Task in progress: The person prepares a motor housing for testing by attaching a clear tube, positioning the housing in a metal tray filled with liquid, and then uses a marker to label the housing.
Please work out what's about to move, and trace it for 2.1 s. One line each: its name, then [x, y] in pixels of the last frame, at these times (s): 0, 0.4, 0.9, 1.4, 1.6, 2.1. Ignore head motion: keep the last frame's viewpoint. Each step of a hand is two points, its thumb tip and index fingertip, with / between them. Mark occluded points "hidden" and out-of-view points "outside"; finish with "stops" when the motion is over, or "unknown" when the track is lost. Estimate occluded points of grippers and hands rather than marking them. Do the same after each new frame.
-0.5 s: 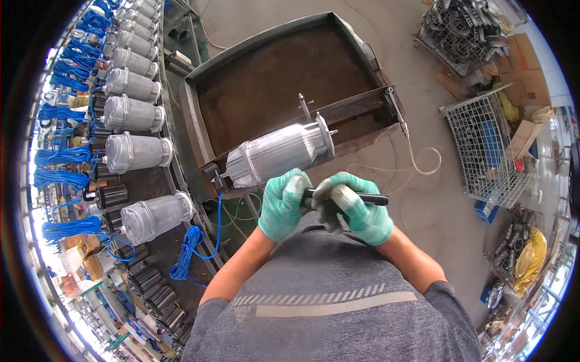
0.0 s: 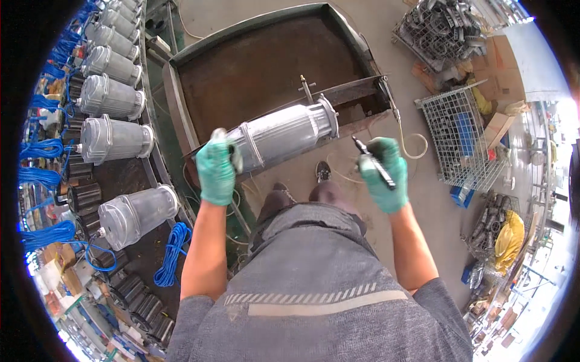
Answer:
black marker: [374, 164] [337, 154] [335, 148] [334, 146] [333, 146] [341, 167]
left hand: [223, 133]/[232, 151] [276, 128]/[274, 142] stops
right hand: [365, 159]/[371, 144] [328, 149]/[336, 137] [328, 142]/[333, 134] [327, 143]/[334, 135] [325, 141]/[334, 135] [338, 166]/[337, 158]

